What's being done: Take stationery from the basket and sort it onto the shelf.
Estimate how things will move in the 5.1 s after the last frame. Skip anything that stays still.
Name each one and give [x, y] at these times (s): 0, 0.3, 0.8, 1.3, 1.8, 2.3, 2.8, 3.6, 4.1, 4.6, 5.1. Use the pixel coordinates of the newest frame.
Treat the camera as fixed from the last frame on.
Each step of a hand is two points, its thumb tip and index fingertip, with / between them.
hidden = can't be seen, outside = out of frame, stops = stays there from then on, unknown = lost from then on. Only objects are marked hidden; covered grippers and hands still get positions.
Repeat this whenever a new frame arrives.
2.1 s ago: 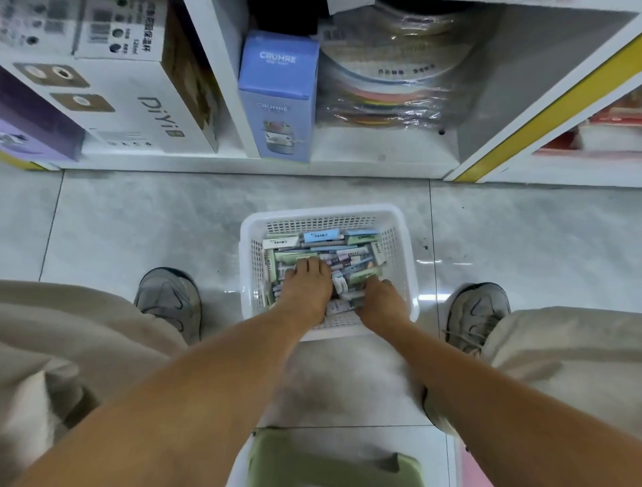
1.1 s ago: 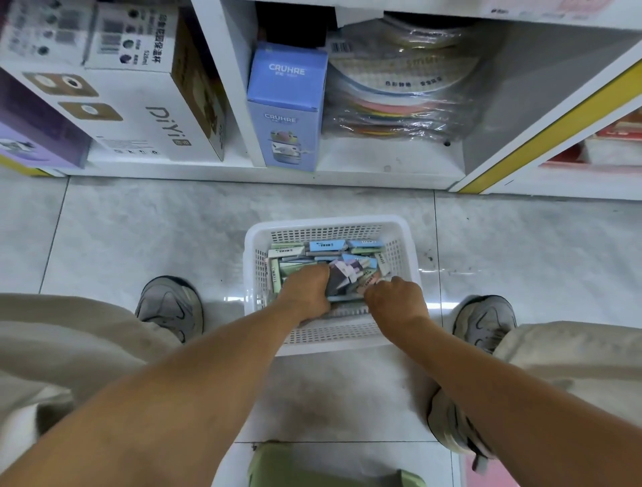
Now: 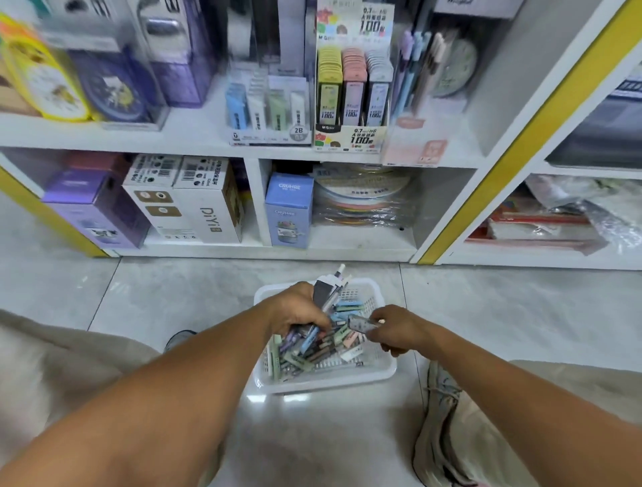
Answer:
bunch of pens and lead cases: [317, 309] [318, 299] [335, 173] [334, 101] [299, 79] [305, 79] [320, 79] [327, 77] [292, 68] [215, 50] [148, 50]
grey pencil lead case: [364, 324] [366, 301] [438, 198] [426, 83] [404, 59] [381, 76] [382, 79] [382, 79] hidden hidden hidden
blue eraser: [310, 338] [314, 330] [339, 209] [354, 123] [319, 108] [322, 115] [332, 120] [343, 121] [330, 102] [305, 77] [284, 75]
white pen: hidden hidden hidden hidden hidden hidden hidden hidden [315, 112] [247, 86] [188, 86]
left hand: [325, 335]/[325, 319] [329, 325]/[328, 310] [362, 189]/[362, 193] [368, 104]/[366, 102] [331, 88]/[332, 85] [339, 95]/[339, 92] [353, 99]/[355, 98] [363, 87]/[366, 90] [334, 59]/[337, 79] [248, 64]/[249, 68] [190, 60]/[192, 62]
right hand: [371, 333]/[370, 324] [375, 311]/[368, 314] [410, 193]/[422, 185] [406, 80]/[405, 87] [411, 68]/[410, 49] [370, 74]/[412, 76] [394, 69]/[409, 81] [378, 55]/[381, 75] [321, 100]/[330, 70] [309, 63]/[309, 44] [303, 54]/[305, 53]

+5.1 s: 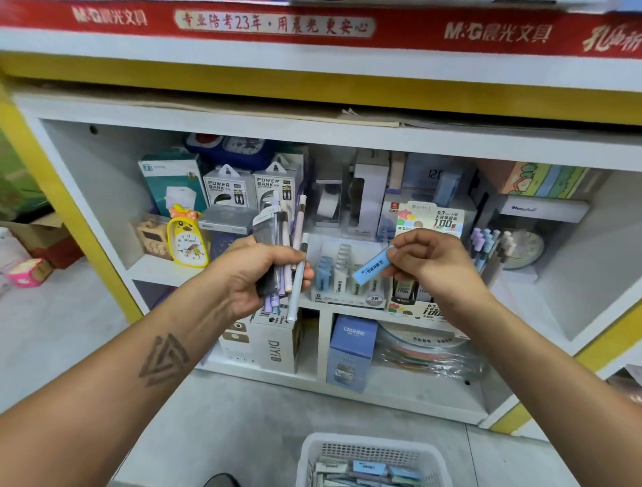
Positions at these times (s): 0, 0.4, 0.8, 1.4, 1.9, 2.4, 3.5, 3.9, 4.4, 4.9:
bunch of pens and lead cases: [275, 253] [269, 252] [261, 254] [288, 255] [371, 264] [430, 270] [435, 273] [450, 285] stops
blue eraser: [372, 266] [338, 239] [327, 256] hidden hidden hidden hidden hidden hidden hidden
white pen: [298, 278] [295, 274] [286, 275] [312, 284] [418, 289] [537, 258] [500, 260] hidden hidden hidden
pale pink pen: hidden hidden hidden [318, 229] [399, 253] [462, 258] [468, 263] [480, 281] [529, 267] [518, 273]
pale blue-grey pen: hidden hidden hidden hidden [384, 295] [442, 301] [449, 308] [461, 324] [468, 306] [470, 303]
pale pink pen: hidden hidden hidden hidden hidden [442, 268] [449, 272] [464, 287] [465, 278] [464, 279]
left hand: [304, 263]/[303, 258] [297, 260]/[299, 260] [287, 259]/[289, 259] [320, 268]/[321, 265] [401, 281]/[403, 271] [460, 289]/[458, 279] [465, 292]/[472, 286] [481, 304]/[486, 298] [479, 299]/[478, 297] [480, 303]/[486, 298]
right hand: [391, 254]/[392, 252] [349, 231]/[347, 226] [328, 246]/[327, 242] [335, 225]/[330, 231] [442, 248]/[439, 241] [559, 237]/[561, 234] [509, 249]/[503, 241] [503, 237]/[495, 237] [542, 246]/[549, 244] [534, 254]/[537, 258]

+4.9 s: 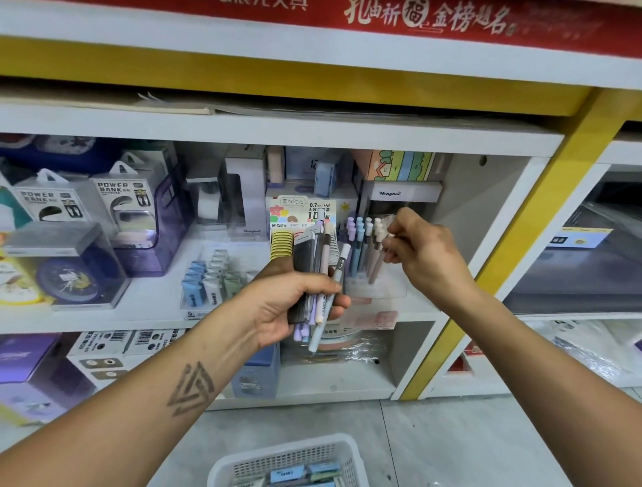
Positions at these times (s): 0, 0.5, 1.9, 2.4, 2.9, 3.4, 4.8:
bunch of pens and lead cases: [311, 279] [304, 278] [304, 280] [311, 279] [311, 282] [311, 288] [296, 288]
pale blue-grey pen: [329, 299] [325, 300] [363, 249] hidden hidden hidden hidden
pale pink pen: [322, 274] [318, 270] [325, 273] [394, 243] [385, 258] [382, 262] hidden
white pen: hidden hidden [320, 257] [331, 263] [335, 268] [338, 267] [367, 258]
left hand: [340, 297]/[343, 291] [336, 292]/[341, 283] [337, 293]/[335, 287] [342, 287]/[342, 284] [344, 292]/[340, 285] [347, 296]/[343, 283] [315, 300]/[326, 291]
right hand: [392, 237]/[393, 242] [338, 252]/[335, 250] [359, 232]/[358, 223] [413, 211]/[411, 205] [394, 236]/[391, 230] [389, 242]/[392, 238] [374, 238]/[370, 237]

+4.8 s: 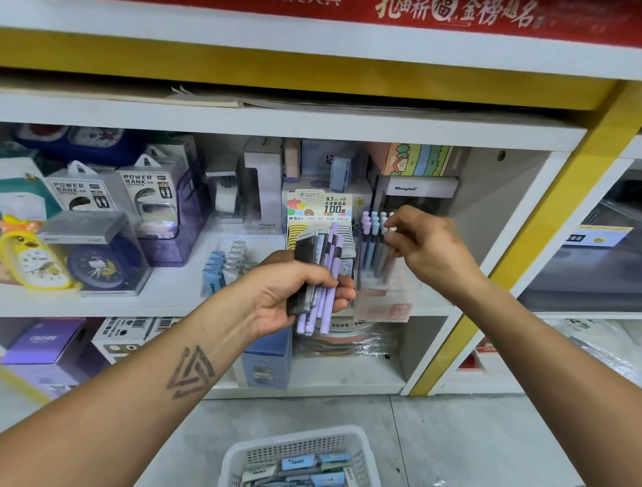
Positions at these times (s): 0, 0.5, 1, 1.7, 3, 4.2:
purple pen: [331, 285] [341, 285] [391, 237] [366, 249] hidden hidden
purple pen: [321, 280] [331, 280] [330, 270] [339, 270] [374, 254] hidden
purple pen: hidden hidden hidden [322, 285] [337, 285] [393, 241]
light blue pen: hidden hidden hidden [311, 290] [324, 285] [327, 285]
left hand: [332, 291]/[343, 282] [343, 291]/[348, 276] [332, 285]/[339, 269] [336, 288]/[343, 276] stops
right hand: [390, 232]/[387, 230] [365, 227]/[363, 227] [408, 200]/[411, 197] [376, 235]/[373, 237] [388, 232]/[387, 232] [412, 211]/[409, 200]

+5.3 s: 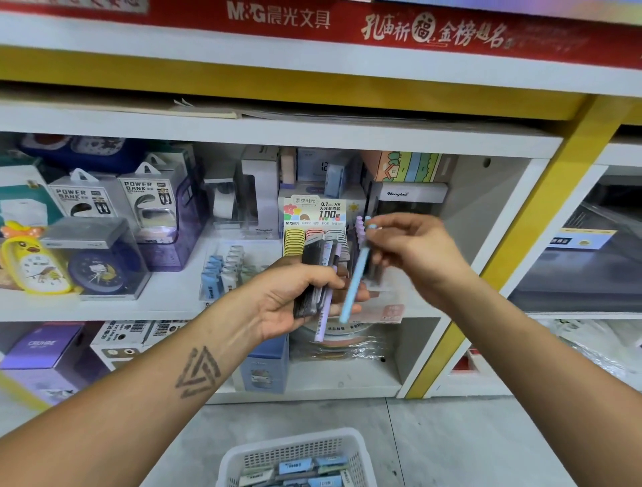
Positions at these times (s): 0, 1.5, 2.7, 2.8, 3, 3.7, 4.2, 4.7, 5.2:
purple pen: [328, 298] [343, 289] hidden hidden hidden hidden hidden hidden hidden
grey pencil lead case: hidden hidden [337, 268] [330, 276] [350, 252] [336, 271] hidden hidden hidden
grey pencil lead case: hidden hidden [314, 280] [301, 276] [269, 275] [288, 284] [340, 260] [338, 274] hidden
left hand: [341, 294]/[353, 283] [347, 299]/[356, 280] [334, 280]/[340, 265] [323, 276]/[331, 262] [287, 263]/[294, 261] [291, 282]/[289, 268] [285, 270]/[293, 241] [282, 297]/[298, 257] [266, 445]/[283, 427]
right hand: [369, 236]/[369, 229] [373, 240]/[370, 239] [340, 240]/[338, 236] [339, 239]/[336, 234] [348, 232]/[349, 218] [343, 250]/[329, 243] [345, 238]/[343, 230] [356, 268]/[351, 270] [336, 441]/[322, 443]

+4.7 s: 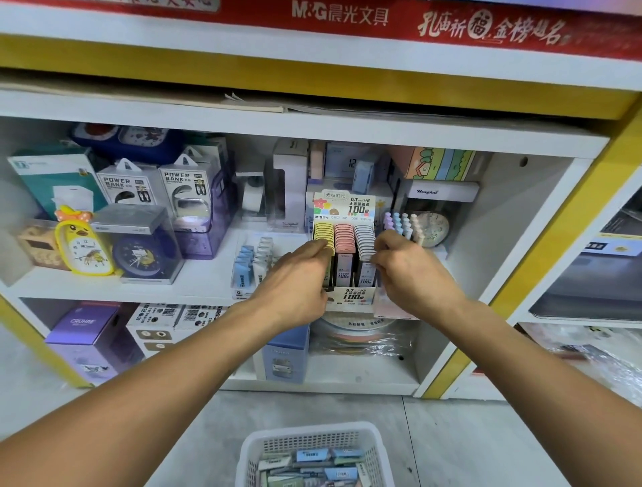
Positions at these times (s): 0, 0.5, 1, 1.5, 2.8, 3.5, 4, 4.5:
bunch of pens and erasers: hidden hidden hidden hidden outside outside [326, 459] [343, 405]
pale pink pen: hidden hidden hidden hidden [311, 465] [309, 456] [331, 413] [360, 338]
left hand: [313, 287]/[328, 250] [293, 429]/[308, 414] outside outside/[283, 464] outside outside [333, 486]/[337, 463] [356, 436]/[364, 413]
right hand: [386, 263]/[380, 265] [359, 430]/[345, 431] outside [345, 486]/[345, 450] outside outside [368, 425]/[360, 404] [371, 303]/[377, 317]

